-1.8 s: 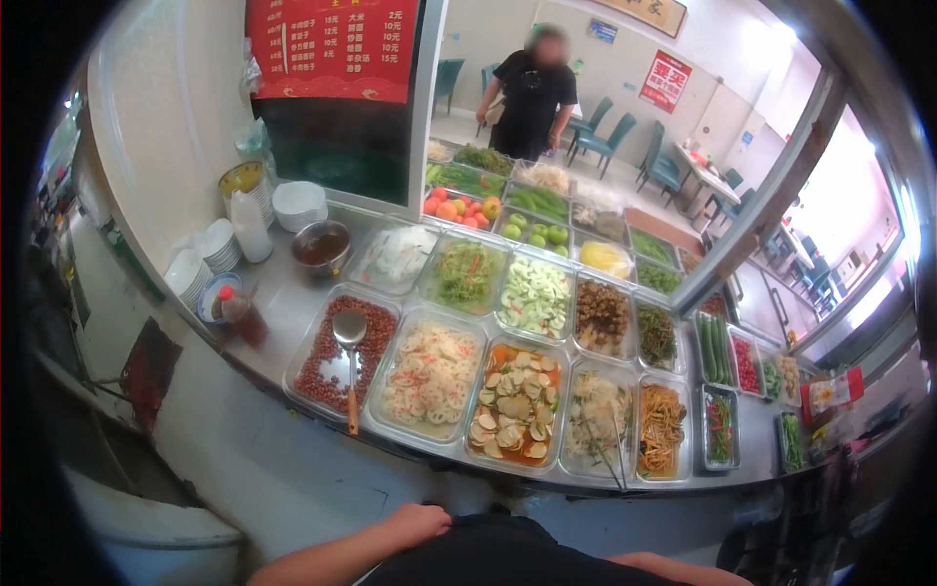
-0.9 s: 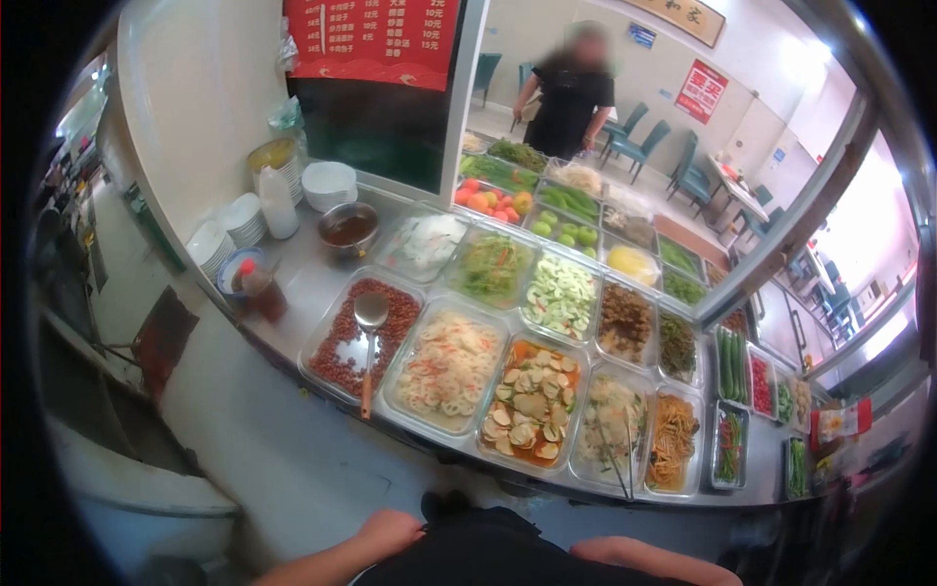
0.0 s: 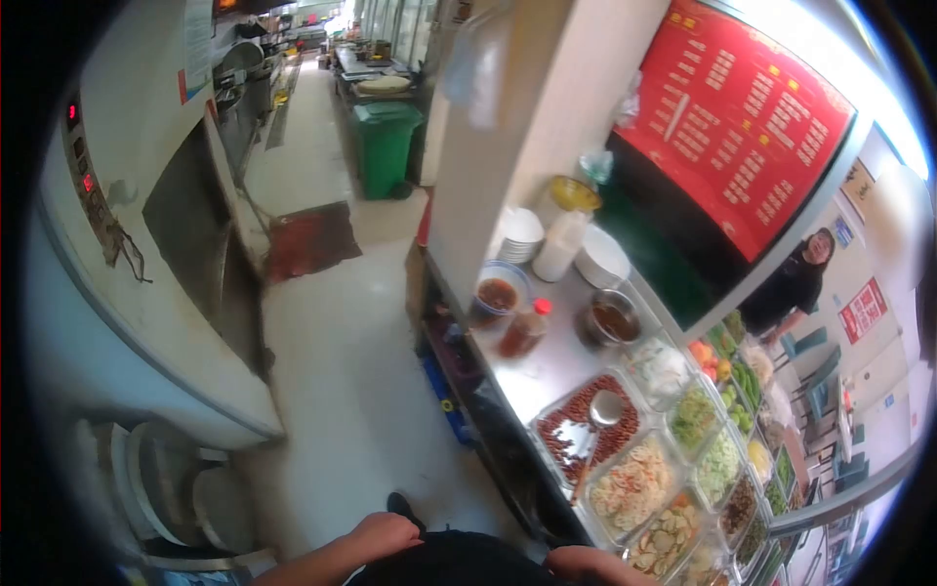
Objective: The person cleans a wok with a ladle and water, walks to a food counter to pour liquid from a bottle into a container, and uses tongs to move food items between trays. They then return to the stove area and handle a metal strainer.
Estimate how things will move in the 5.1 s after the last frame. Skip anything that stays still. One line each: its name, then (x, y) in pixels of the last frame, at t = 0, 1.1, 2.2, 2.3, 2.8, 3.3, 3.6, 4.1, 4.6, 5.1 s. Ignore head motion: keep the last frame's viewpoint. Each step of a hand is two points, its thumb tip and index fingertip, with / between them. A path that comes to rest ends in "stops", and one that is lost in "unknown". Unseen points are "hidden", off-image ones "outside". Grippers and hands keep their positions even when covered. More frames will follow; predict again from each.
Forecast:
left hand: (421, 545)/(409, 541) (282, 288)/(280, 298) (283, 179)/(280, 184) (284, 172)/(280, 178) (295, 145)/(292, 149) (302, 114)/(300, 116) (308, 105)/(306, 108) (290, 113)/(287, 116) (293, 94)/(291, 96) (287, 89)/(285, 91)
right hand: (556, 578)/(551, 575) (359, 308)/(364, 312) (371, 170)/(374, 175) (378, 163)/(382, 167) (352, 128)/(354, 131) (345, 107)/(347, 111) (343, 98)/(344, 102) (329, 82)/(329, 85) (322, 75)/(322, 78) (319, 66)/(320, 68)

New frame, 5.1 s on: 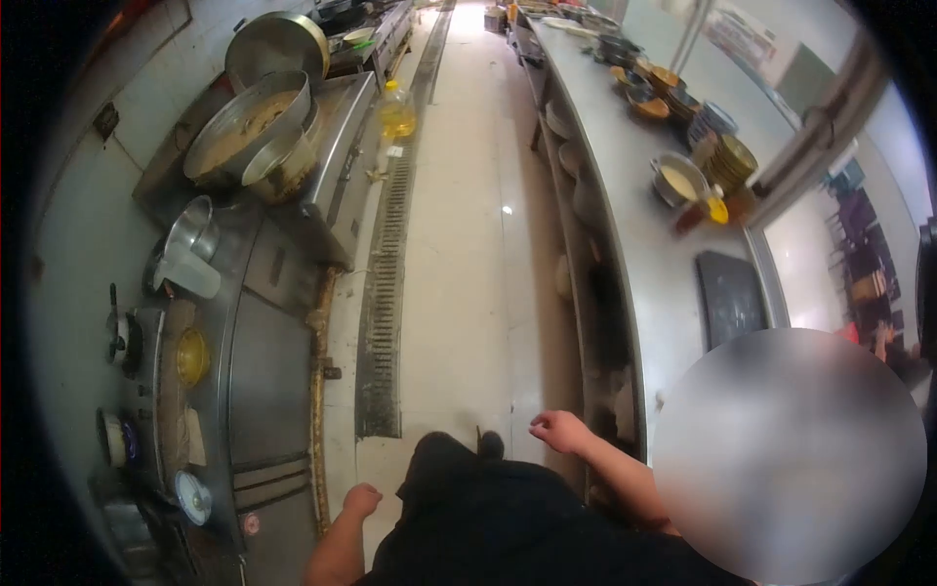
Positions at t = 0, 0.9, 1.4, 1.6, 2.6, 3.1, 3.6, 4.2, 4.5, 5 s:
left hand: (383, 498)/(378, 497) (410, 153)/(407, 156) (393, 152)/(389, 157) (407, 87)/(404, 92) (422, 39)/(419, 43) (413, 17)/(412, 19) (425, 26)/(425, 28) (404, 34)/(405, 37) (397, 36)/(399, 38) (343, 22)/(342, 25)
right hand: (534, 432)/(537, 428) (544, 218)/(547, 223) (504, 74)/(506, 78) (508, 91)/(512, 94) (492, 33)/(493, 35) (473, 20)/(475, 23) (444, 11)/(445, 12) (415, 14)/(416, 14) (409, 16)/(410, 17) (401, 23)/(402, 23)

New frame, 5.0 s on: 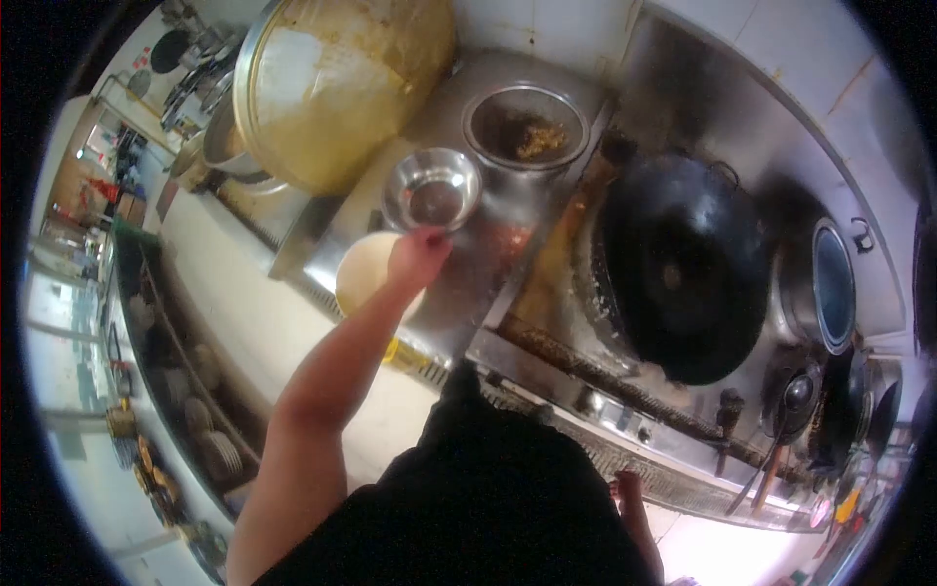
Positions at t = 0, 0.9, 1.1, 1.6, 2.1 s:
round metal mesh strainer: (526, 127) (516, 126) (514, 128) (506, 120) (506, 118)
left hand: (448, 242)/(441, 239) (473, 115)/(466, 118) (471, 117)/(467, 122) (460, 134)/(453, 136) (459, 134)/(453, 140)
right hand: (616, 471)/(612, 474) (533, 464)/(536, 466) (534, 465)/(536, 467) (527, 488)/(527, 491) (537, 481)/(539, 482)

